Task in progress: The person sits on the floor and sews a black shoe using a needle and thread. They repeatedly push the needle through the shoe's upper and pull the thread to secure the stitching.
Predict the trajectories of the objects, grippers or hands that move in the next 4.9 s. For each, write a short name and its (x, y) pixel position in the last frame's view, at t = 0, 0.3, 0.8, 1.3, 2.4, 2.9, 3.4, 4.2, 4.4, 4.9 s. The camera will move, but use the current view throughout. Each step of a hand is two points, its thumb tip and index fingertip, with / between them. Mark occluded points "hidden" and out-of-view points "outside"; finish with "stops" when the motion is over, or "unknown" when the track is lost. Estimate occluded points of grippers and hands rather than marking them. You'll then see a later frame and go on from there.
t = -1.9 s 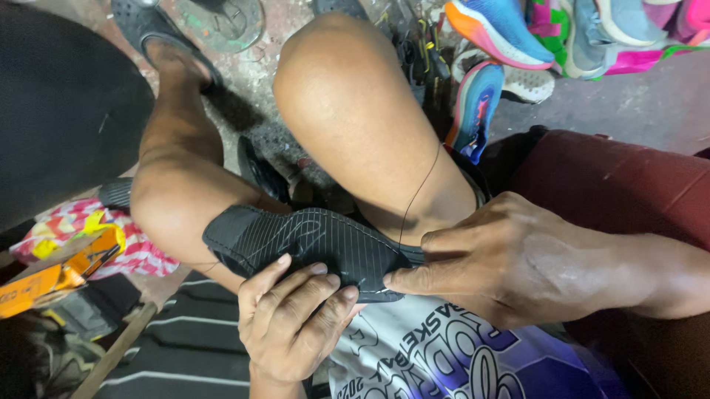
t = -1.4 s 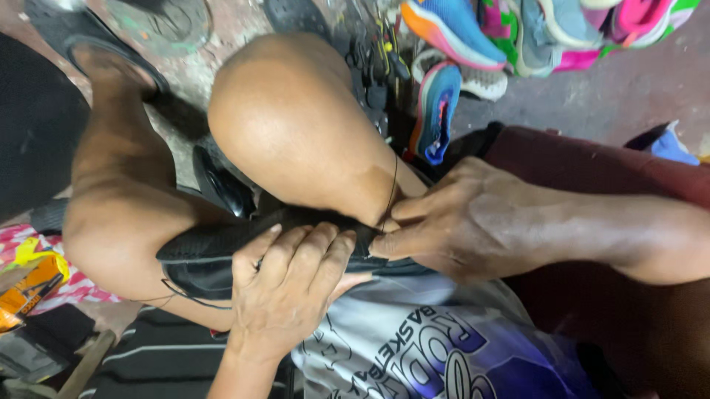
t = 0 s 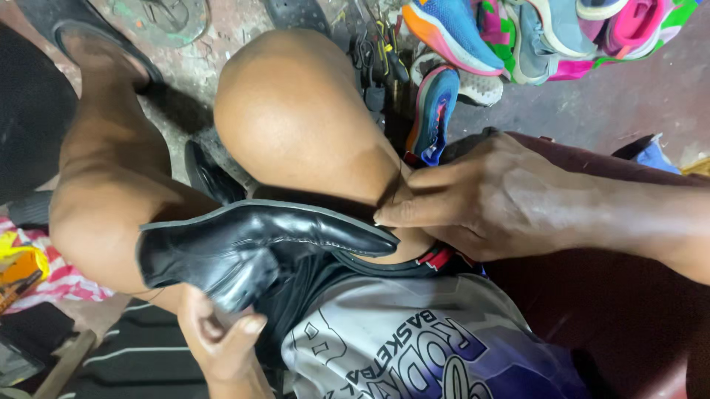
black leather dress shoe: (257, 242) (249, 237) (255, 245) (253, 248) (295, 214) (301, 201) (303, 198) (257, 230) (259, 226) (254, 225)
stitching awl needle: (377, 225) (372, 212) (366, 225) hidden hidden (414, 170) (420, 164) (380, 198) (374, 198) hidden
black sewing thread: hidden hidden hidden hidden (129, 339) (141, 357) (151, 365) (151, 308) (161, 291) (402, 158)
left hand: (257, 315)/(220, 245) (143, 347)/(197, 276) (360, 258)/(346, 234) (355, 257)/(342, 243) (263, 322)/(214, 303) (158, 340)/(114, 341) (172, 355)/(189, 342) (272, 268)/(268, 239) (272, 272)/(268, 241) (271, 267)/(273, 244)
right hand: (421, 224)/(380, 214) (421, 216)/(379, 202) (422, 233)/(372, 218) (412, 236)/(369, 220) (423, 180)/(402, 182) (424, 169)/(410, 168) (437, 167)/(414, 161) (422, 196)/(392, 191) (446, 217)/(393, 194) (400, 240)/(377, 216)

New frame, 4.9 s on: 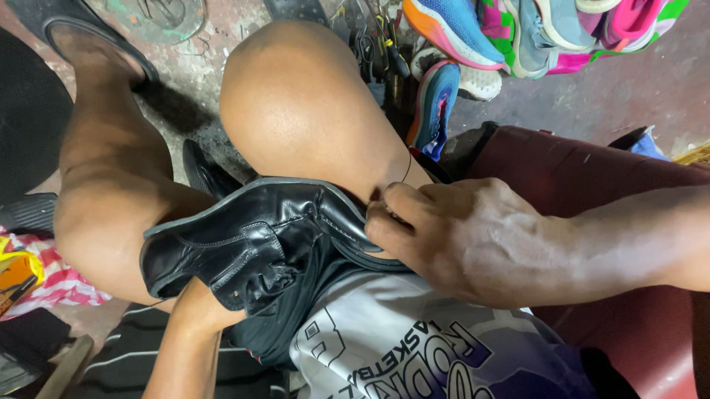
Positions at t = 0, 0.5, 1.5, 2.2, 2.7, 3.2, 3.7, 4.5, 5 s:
black leather dress shoe: (257, 233) (267, 231) (268, 229) (285, 234) (276, 237) (297, 224) (297, 224) (262, 232) (254, 236)
stitching awl needle: hidden hidden hidden (394, 221) (438, 171) (460, 180) (456, 195) (415, 211) (431, 222)
black sewing thread: (408, 166) (398, 173) hidden (173, 301) (408, 190) (409, 194) (394, 202) (366, 228) (377, 188)
left hand: (271, 274)/(274, 251) (267, 272)/(266, 245) (263, 259)/(263, 233) (272, 273)/(269, 247) (263, 284)/(261, 257) (334, 300)/(310, 283) (383, 211)/(382, 202) (419, 266)/(385, 150) (413, 269)/(360, 144)
right hand: (409, 250)/(386, 226) (427, 234)/(389, 201) (423, 223)/(376, 201) (409, 231)/(426, 193) (423, 212)/(470, 157) (439, 222)/(493, 170) (447, 268)/(407, 205) (412, 225)/(406, 214) (545, 114)/(524, 73)

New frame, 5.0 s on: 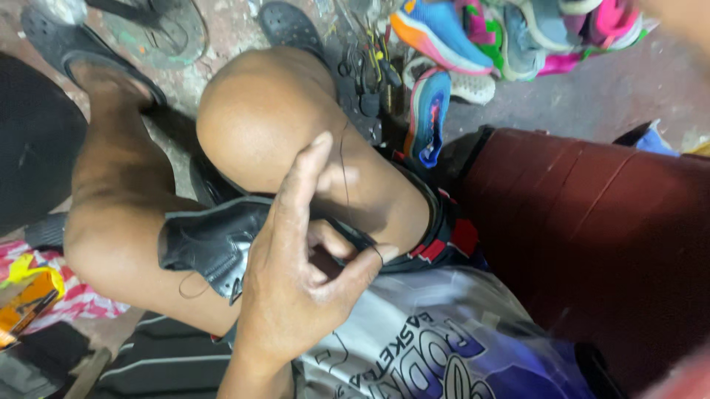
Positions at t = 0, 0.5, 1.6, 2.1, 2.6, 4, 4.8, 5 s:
black leather dress shoe: (227, 238) (225, 241) (285, 225) (270, 236) (274, 229) (284, 229) (275, 237) (281, 233)
stitching awl needle: (400, 210) (417, 220) (399, 189) (390, 200) (392, 193) (401, 186) (392, 194) (400, 192)
black sewing thread: (345, 183) (374, 237) (201, 301) (183, 296) hidden (185, 296) stops
left hand: (384, 257)/(312, 143) (381, 248)/(306, 124) (189, 313)/(200, 308) (141, 324)/(142, 361) (195, 308)/(198, 298) (169, 321)/(165, 326) (246, 278)/(240, 277) (215, 300)/(218, 301)
right hand: (509, 92)/(482, 53) (420, 232)/(380, 194) (383, 233)/(354, 175) (361, 246)/(344, 194) (366, 245)/(341, 185) (391, 241)/(358, 176) (377, 250)/(344, 188) (383, 249)/(350, 187)

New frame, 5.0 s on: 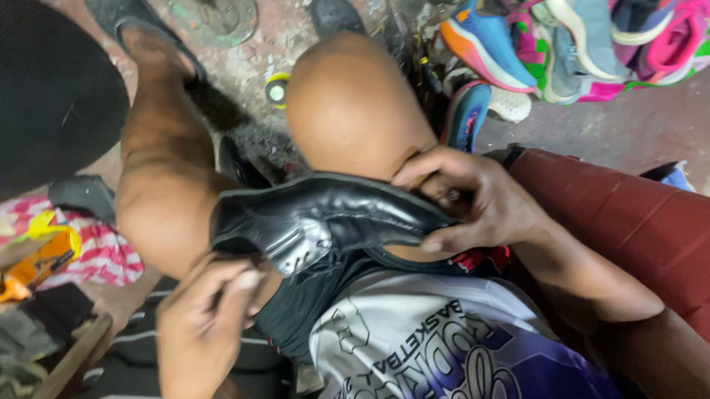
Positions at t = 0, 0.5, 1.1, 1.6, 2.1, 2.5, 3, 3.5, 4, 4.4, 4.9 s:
black leather dress shoe: (324, 216) (331, 213) (337, 210) (331, 214) (319, 216) (305, 225) (317, 209) (317, 208) (315, 216) (325, 212) (340, 210)
stitching awl needle: (453, 196) (458, 187) (461, 186) (457, 192) (452, 193) (465, 211) (425, 202) (425, 197) (429, 196) (431, 186) (465, 203)
black sewing thread: (209, 266) (211, 267) (194, 279) (199, 269) (191, 265) (184, 261) (188, 245) (188, 243) (184, 257) (186, 258) (425, 187)
left hand: (245, 270)/(247, 273) (280, 270)/(251, 267) (266, 270)/(265, 251) (281, 248)/(270, 243) (269, 256)/(259, 259) (283, 257)/(281, 246) (279, 231)/(271, 222) (265, 235)/(269, 222) (268, 250)/(263, 262) (267, 249)/(253, 280) (383, 237)/(344, 179)
right hand: (426, 248)/(403, 183) (443, 237)/(414, 171) (442, 230)/(418, 168) (442, 243)/(415, 176) (427, 246)/(405, 179) (455, 271)/(421, 164) (395, 255)/(389, 183) (391, 240)/(393, 182) (391, 233)/(396, 185) (397, 238)/(397, 183) (455, 168)/(452, 186)

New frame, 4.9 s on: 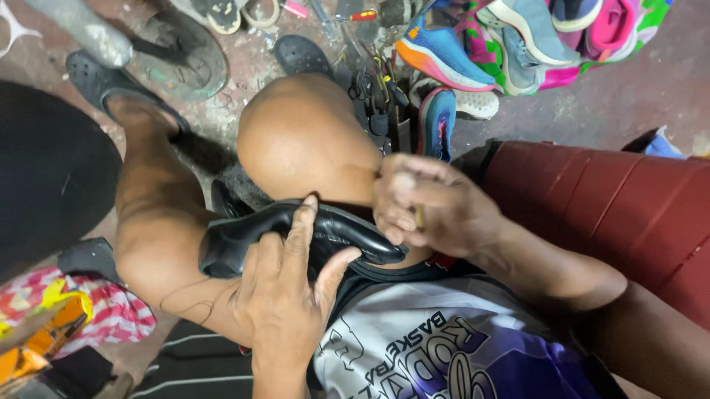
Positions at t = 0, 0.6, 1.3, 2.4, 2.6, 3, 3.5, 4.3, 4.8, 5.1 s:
black leather dress shoe: (305, 235) (302, 248) (312, 261) (292, 269) (288, 264) (283, 242) (274, 236) (251, 240) (254, 236) (249, 238)
stitching awl needle: (417, 211) (382, 169) (416, 216) (362, 311) (363, 303) (368, 261) (361, 250) (368, 230) (373, 231) hidden
left hand: (353, 253)/(304, 205) (222, 294)/(228, 279) (392, 287)/(351, 239) (370, 324)/(325, 322) (371, 315)/(330, 310) (376, 290)/(346, 249) (381, 285)/(354, 233) (378, 277)/(354, 227) (376, 271)/(353, 230) (380, 276)/(352, 222)
right hand: (401, 180)/(404, 196) (360, 183)/(379, 202) (401, 183)/(389, 209) (430, 312)/(370, 298) (434, 306)/(372, 292) (428, 267)/(372, 255) (412, 260)/(365, 245) (410, 248)/(370, 237) (400, 260)/(380, 243) (425, 264)/(379, 242)

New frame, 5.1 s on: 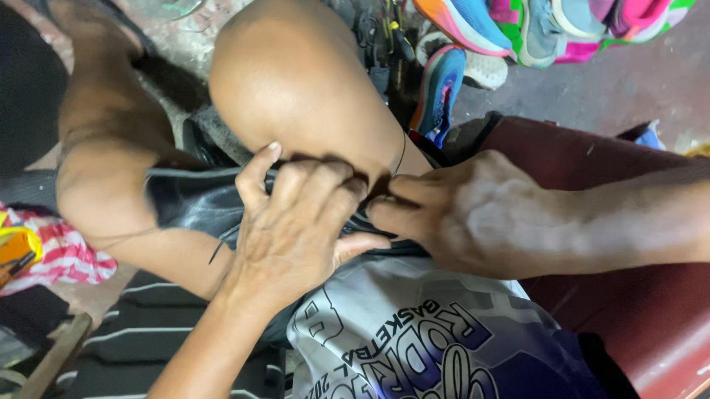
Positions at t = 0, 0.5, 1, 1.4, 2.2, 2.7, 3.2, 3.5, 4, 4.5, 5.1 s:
black leather dress shoe: (233, 202) (274, 213) (282, 232) (292, 233) (264, 253) (281, 238) (307, 215) (312, 209) (301, 216) (290, 225) (291, 226)
black sewing thread: (124, 236) (124, 236) (124, 249) (136, 237) (188, 201) (108, 266) (115, 261) (122, 265) stops
left hand: (382, 252)/(353, 190) (244, 284)/(232, 230) (321, 304)/(312, 246) (356, 263)/(358, 254) (350, 279)/(334, 241) (323, 298)/(304, 245) (238, 291)/(201, 285) (197, 315)/(180, 309) outside/(328, 380) (299, 267)/(272, 268) (307, 307)/(305, 298)
right hand: (429, 241)/(381, 214) (439, 225)/(387, 219) (432, 239)/(389, 228) (424, 259)/(388, 239) (415, 244)/(380, 231) (405, 225)/(391, 208) (425, 186)/(407, 189) (425, 185)/(411, 188) (414, 189)/(406, 194) stops

